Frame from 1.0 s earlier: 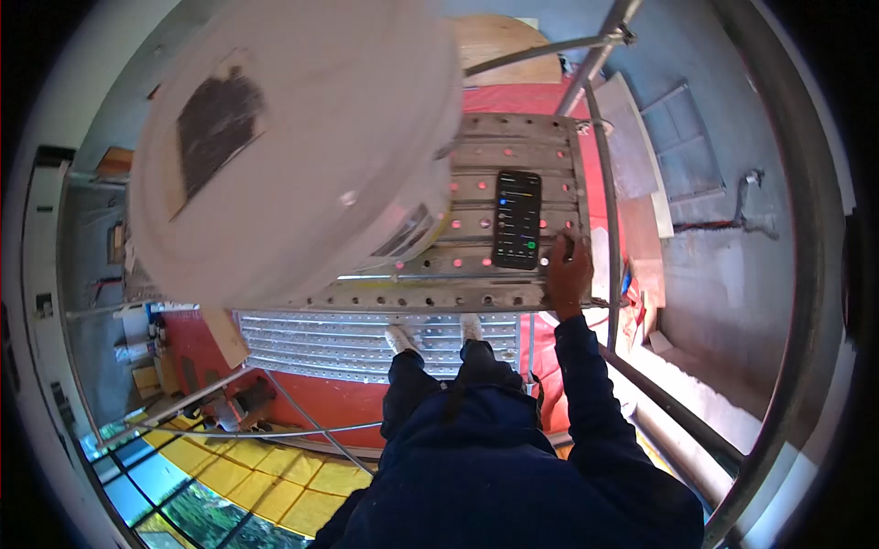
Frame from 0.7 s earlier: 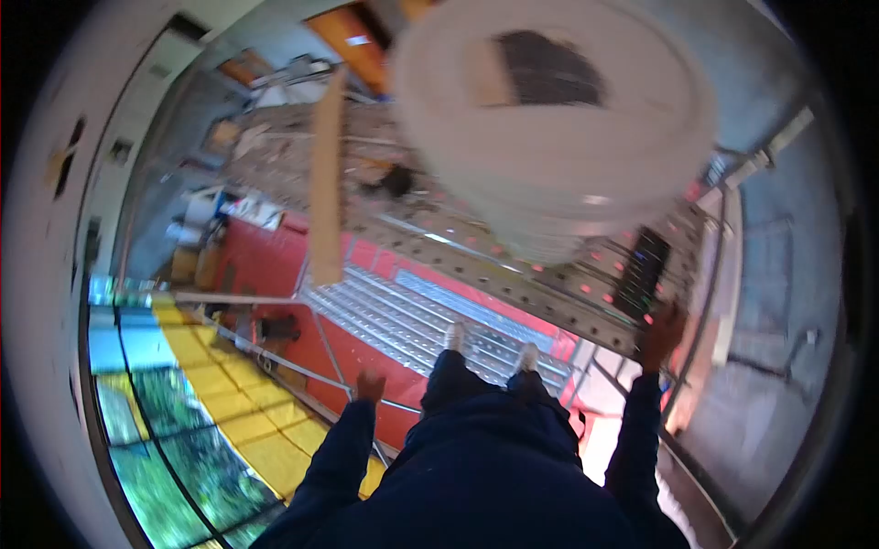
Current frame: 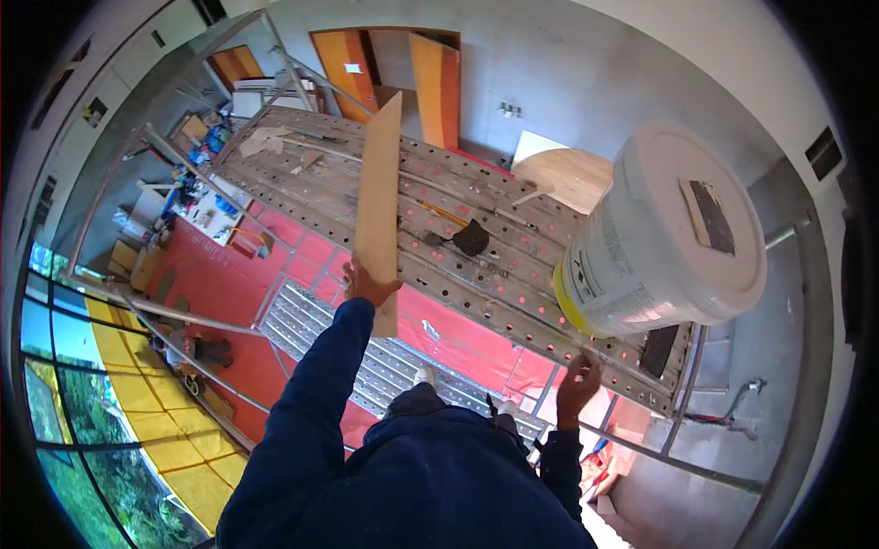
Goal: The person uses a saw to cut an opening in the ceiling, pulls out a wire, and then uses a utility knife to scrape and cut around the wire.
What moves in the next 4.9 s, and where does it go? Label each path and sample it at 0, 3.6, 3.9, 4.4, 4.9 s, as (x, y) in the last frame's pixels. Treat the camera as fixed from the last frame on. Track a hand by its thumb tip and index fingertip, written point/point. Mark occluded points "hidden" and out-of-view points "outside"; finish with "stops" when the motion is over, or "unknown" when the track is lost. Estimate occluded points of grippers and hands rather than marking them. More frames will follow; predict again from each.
long wooden plank: (379, 213) (341, 110) stops

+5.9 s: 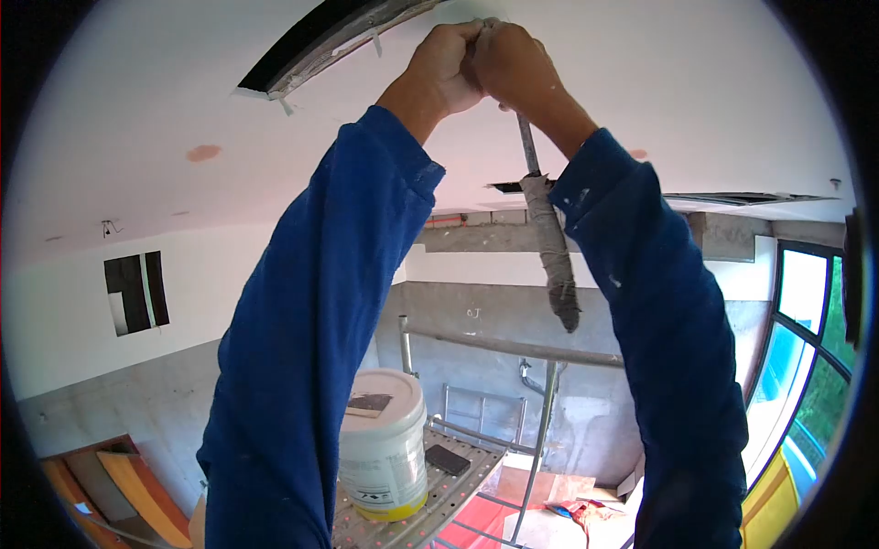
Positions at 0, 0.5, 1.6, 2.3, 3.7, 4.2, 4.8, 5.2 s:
saw blade with cloth-wrapped handle: (533, 167) (548, 158) (573, 175) (564, 174) (570, 151) (626, 113) (617, 117) (628, 113)
left hand: (473, 21)/(502, 27) (472, 31)/(499, 34) (510, 101)/(511, 130) (525, 92)/(528, 106) (483, 21)/(506, 22) (489, 12)/(518, 16) (490, 4)/(510, 4) (484, 7)/(499, 6)
right hand: (480, 47)/(487, 51) (485, 39)/(492, 47) (510, 45)/(513, 34) (475, 38)/(485, 43) (486, 49)/(494, 54) (496, 53)/(513, 61) (502, 50)/(506, 39) (497, 43)/(497, 37)

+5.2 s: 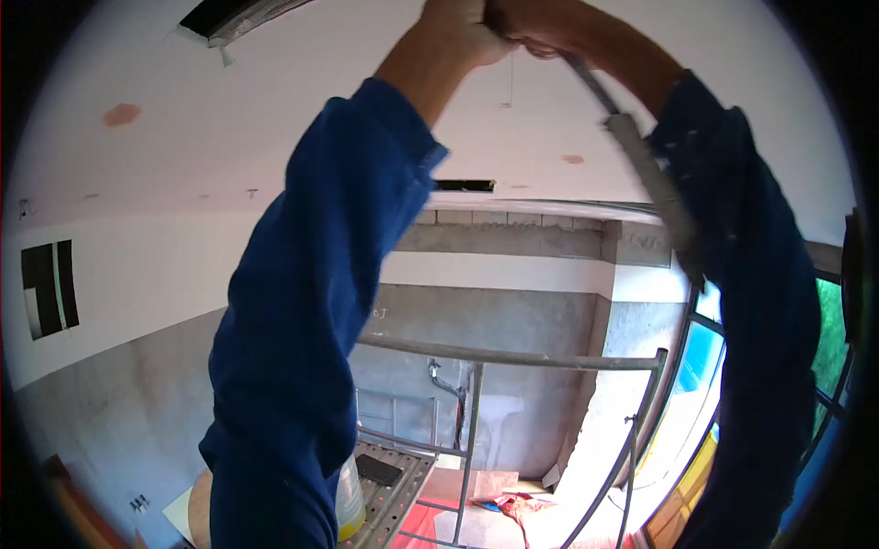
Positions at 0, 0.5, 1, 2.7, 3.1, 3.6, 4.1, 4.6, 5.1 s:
saw blade with cloth-wrapped handle: (614, 114) (565, 135) (541, 145) hidden (376, 527) (406, 512) (387, 503) (379, 519) (357, 539)
right hand: (488, 20)/(488, 16) (467, 15)/(478, 17) (477, 22)/(482, 19) unknown

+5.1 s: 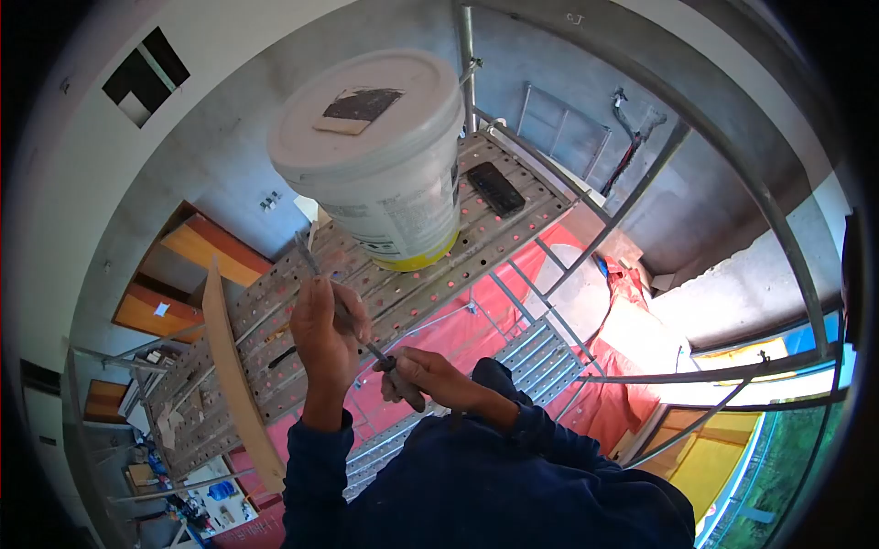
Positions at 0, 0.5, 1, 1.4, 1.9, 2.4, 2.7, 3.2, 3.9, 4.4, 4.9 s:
saw blade with cloth-wrapped handle: (360, 334) (407, 260) (384, 283) (181, 258) hidden hidden hidden hidden hidden hidden hidden
left hand: (313, 281)/(339, 265) (372, 227)/(370, 223) (374, 276)/(359, 288) unknown
right hand: (403, 356)/(381, 370) (438, 292)/(427, 287) (405, 299)/(383, 291) (148, 259)/(149, 268) unknown

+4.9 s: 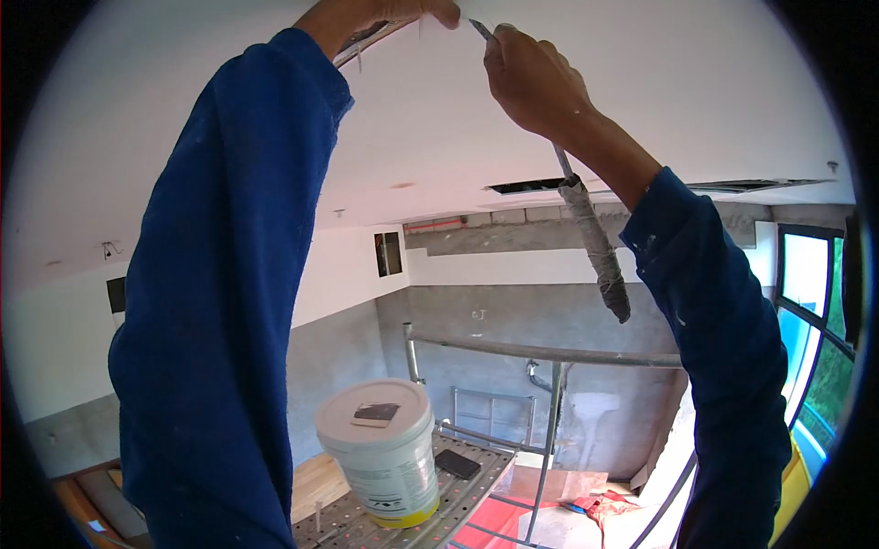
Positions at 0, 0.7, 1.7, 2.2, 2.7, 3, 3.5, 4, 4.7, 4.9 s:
saw blade with cloth-wrapped handle: (563, 165) (649, 192) (630, 181) (638, 181) (610, 176) (594, 174) (577, 170) (570, 179) (532, 173) (525, 173)
left hand: (447, 24)/(425, 15) (491, 8)/outside outside (506, 0)/outside unknown
right hand: (490, 56)/(501, 57) (568, 83)/(580, 84) (540, 75)/(554, 76) (551, 74)/(562, 71) unknown

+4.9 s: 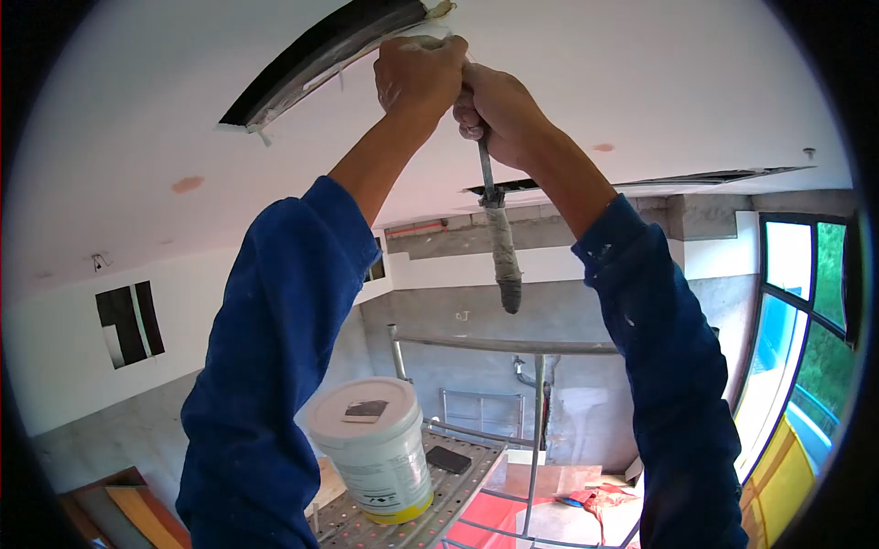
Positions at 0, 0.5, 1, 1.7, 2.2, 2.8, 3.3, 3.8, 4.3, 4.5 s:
saw blade with cloth-wrapped handle: (488, 176) (470, 177) (467, 176) (476, 172) (465, 170) (453, 165) (426, 170) (481, 159) (488, 156) (412, 161)
left hand: (452, 48)/(448, 68) (451, 47)/(444, 64) (451, 42)/(433, 47) (455, 47)/(412, 37) (458, 34)/(427, 30) (443, 26)/(421, 24) (444, 30)/(418, 27) (435, 16)/(420, 17) (435, 28)/(420, 14) (434, 14)/(423, 15)
right hand: (455, 59)/(460, 88) (459, 59)/(449, 82) (455, 66)/(455, 79) (456, 62)/(461, 75) (450, 48)/(454, 67) (450, 37)/(457, 52) (434, 43)/(431, 60) (448, 52)/(459, 71) (446, 52)/(459, 71) (403, 79)/(427, 84)

